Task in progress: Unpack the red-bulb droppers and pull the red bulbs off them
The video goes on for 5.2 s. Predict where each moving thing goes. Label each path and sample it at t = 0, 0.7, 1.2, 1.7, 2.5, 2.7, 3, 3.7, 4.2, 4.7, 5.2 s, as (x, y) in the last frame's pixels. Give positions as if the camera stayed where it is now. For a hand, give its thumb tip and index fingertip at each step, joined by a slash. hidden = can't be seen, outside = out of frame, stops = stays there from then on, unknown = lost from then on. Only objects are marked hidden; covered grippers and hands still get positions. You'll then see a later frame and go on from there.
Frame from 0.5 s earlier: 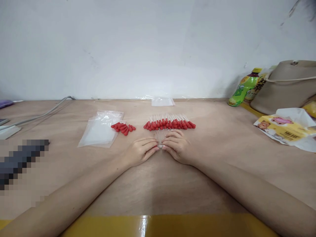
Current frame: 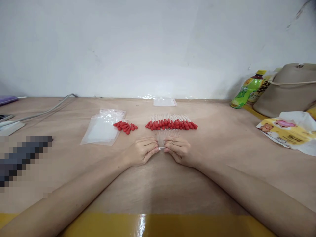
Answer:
red rubber dropper bulb: (158, 148) (156, 151) (155, 150) (135, 128) hidden hidden hidden hidden hidden hidden hidden
clear glass dropper tube: (162, 149) (163, 151) (164, 150) (169, 139) (163, 139) hidden hidden hidden hidden hidden hidden
red rubber dropper bulb: hidden hidden hidden hidden hidden hidden hidden hidden (146, 126) (151, 145) (156, 144)
clear glass dropper tube: hidden hidden hidden hidden hidden hidden hidden hidden (153, 119) (163, 146) (163, 145)
left hand: (157, 150)/(160, 149) (156, 151)/(157, 152) (155, 153)/(156, 153) (134, 128)/(138, 127) (137, 126)/(137, 126) (146, 134)/(147, 130) (157, 146)/(156, 134) (159, 125)/(154, 126) (147, 128)/(146, 129) (146, 145)/(147, 147) (158, 147)/(162, 143)
right hand: (167, 151)/(165, 152) (170, 153)/(166, 151) (173, 152)/(167, 151) (176, 141)/(174, 139) (162, 142)/(162, 140) (158, 150)/(161, 138) (163, 141)/(166, 133) (174, 144)/(173, 135) (177, 141)/(176, 126) (169, 149)/(163, 144) (169, 147)/(163, 142)

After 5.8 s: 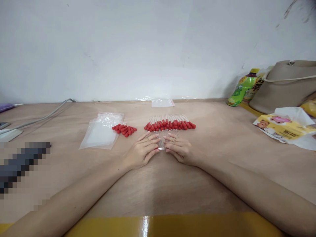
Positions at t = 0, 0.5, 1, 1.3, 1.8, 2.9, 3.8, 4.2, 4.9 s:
red rubber dropper bulb: (157, 149) (139, 132) (123, 117) (124, 121) hidden hidden hidden hidden hidden
clear glass dropper tube: (162, 149) (168, 142) (167, 131) (164, 134) hidden hidden hidden hidden hidden
red rubber dropper bulb: hidden hidden hidden hidden hidden (148, 127) (152, 145) (155, 144) (156, 147)
left hand: (157, 151)/(161, 149) (150, 146)/(153, 145) (125, 119)/(126, 112) (127, 122)/(123, 120) (136, 125)/(132, 126) (148, 127)/(150, 125) (147, 148)/(154, 142) (157, 147)/(160, 142) (159, 149)/(163, 147)
right hand: (169, 151)/(163, 150) (175, 145)/(169, 143) (171, 133)/(166, 132) (168, 136)/(165, 137) (160, 141)/(164, 142) (149, 153)/(146, 145) (167, 147)/(164, 144) (167, 147)/(163, 143) (166, 150)/(162, 148)

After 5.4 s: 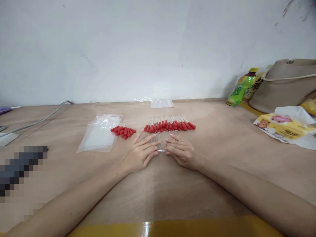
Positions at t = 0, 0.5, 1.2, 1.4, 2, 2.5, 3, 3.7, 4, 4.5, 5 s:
red rubber dropper bulb: (157, 151) (142, 133) (116, 129) (115, 129) hidden hidden hidden hidden hidden hidden hidden
clear glass dropper tube: (162, 151) (167, 137) (162, 141) hidden hidden hidden hidden hidden hidden hidden hidden
red rubber dropper bulb: hidden hidden (146, 129) (146, 129) (146, 129) (143, 127) (155, 148) (158, 149) (158, 150) (158, 152) (152, 152)
clear glass dropper tube: hidden hidden hidden hidden hidden (150, 119) (166, 148) (163, 148) (163, 149) (164, 153) (166, 150)
left hand: (157, 152)/(160, 151) (140, 135)/(144, 130) (117, 122)/(115, 124) (114, 120)/(113, 122) (145, 129)/(143, 128) (141, 132)/(141, 130) (148, 148)/(152, 146) (159, 150)/(163, 146) (159, 151)/(162, 150) (158, 152)/(161, 153) (151, 151)/(154, 150)
right hand: (169, 153)/(164, 151) (173, 141)/(169, 136) (162, 144)/(162, 142) (158, 151)/(160, 143) (158, 152)/(161, 143) (173, 142)/(171, 131) (169, 149)/(165, 144) (166, 150)/(162, 148) (167, 153)/(163, 152) (169, 154)/(165, 153) (175, 151)/(169, 148)

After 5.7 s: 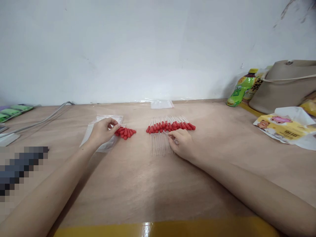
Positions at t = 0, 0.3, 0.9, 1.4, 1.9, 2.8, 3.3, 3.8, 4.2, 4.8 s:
clear glass dropper tube: (167, 134) (164, 141) hidden hidden hidden hidden hidden hidden hidden hidden
red rubber dropper bulb: (148, 130) (148, 130) (148, 130) (143, 131) (151, 146) (157, 153) (135, 131) (134, 132) hidden hidden
clear glass dropper tube: hidden hidden hidden (152, 124) (163, 146) (161, 152) (167, 139) (161, 135) (153, 143) hidden
left hand: (119, 125)/(117, 125) (120, 122)/(118, 124) (154, 131)/(151, 129) (144, 133)/(143, 133) (151, 150)/(153, 143) (157, 152)/(159, 151) (134, 133)/(138, 130) (132, 128)/(131, 129) (141, 138)/(140, 135) (151, 158)/(151, 137)
right hand: (171, 137)/(168, 138) (163, 144)/(164, 143) (162, 152)/(164, 144) (171, 143)/(169, 131) (167, 148)/(164, 146) (166, 155)/(163, 154) (173, 142)/(169, 138) (164, 139)/(161, 138) (154, 142)/(154, 144) (155, 148)/(159, 144)

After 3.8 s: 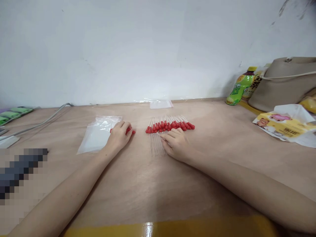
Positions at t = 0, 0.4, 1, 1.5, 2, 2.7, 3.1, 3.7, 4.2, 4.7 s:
clear glass dropper tube: (160, 136) (152, 143) hidden hidden hidden hidden hidden hidden hidden hidden
red rubber dropper bulb: (148, 130) (148, 130) (148, 130) (147, 130) (147, 130) (143, 128) (153, 148) (156, 150) (155, 153) (154, 154)
clear glass dropper tube: hidden hidden hidden hidden hidden (149, 122) (164, 148) (161, 149) (160, 152) (160, 154)
left hand: (132, 129)/(131, 130) (140, 139)/(139, 135) (151, 158)/(151, 138) (146, 131)/(147, 126) (150, 126)/(147, 124) (141, 130)/(141, 126) (150, 151)/(152, 148) (156, 151)/(159, 147) (156, 153)/(159, 151) (154, 156)/(157, 154)
right hand: (164, 139)/(160, 138) (153, 142)/(154, 144) (155, 149)/(159, 144) (166, 149)/(167, 146) (167, 148)/(167, 146) (170, 143)/(169, 131) (165, 151)/(162, 143) (164, 151)/(161, 148) (165, 155)/(161, 153) (168, 156)/(163, 155)

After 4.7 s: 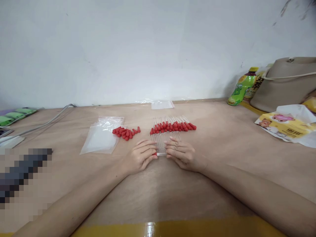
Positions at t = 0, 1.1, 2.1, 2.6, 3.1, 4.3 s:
red rubber dropper bulb: (156, 154) (135, 130) hidden hidden hidden hidden
clear glass dropper tube: (162, 154) (170, 135) hidden hidden hidden hidden
clear glass dropper tube: hidden hidden hidden hidden (152, 124) (161, 147)
left hand: (156, 156)/(159, 154) (139, 129)/(137, 131) (150, 138)/(148, 133) (151, 127)/(149, 130) (146, 135)/(145, 137) (159, 149)/(161, 146)
right hand: (169, 156)/(164, 155) (176, 141)/(170, 136) (163, 153)/(164, 142) (166, 148)/(166, 141) (165, 147)/(165, 137) (167, 150)/(161, 146)

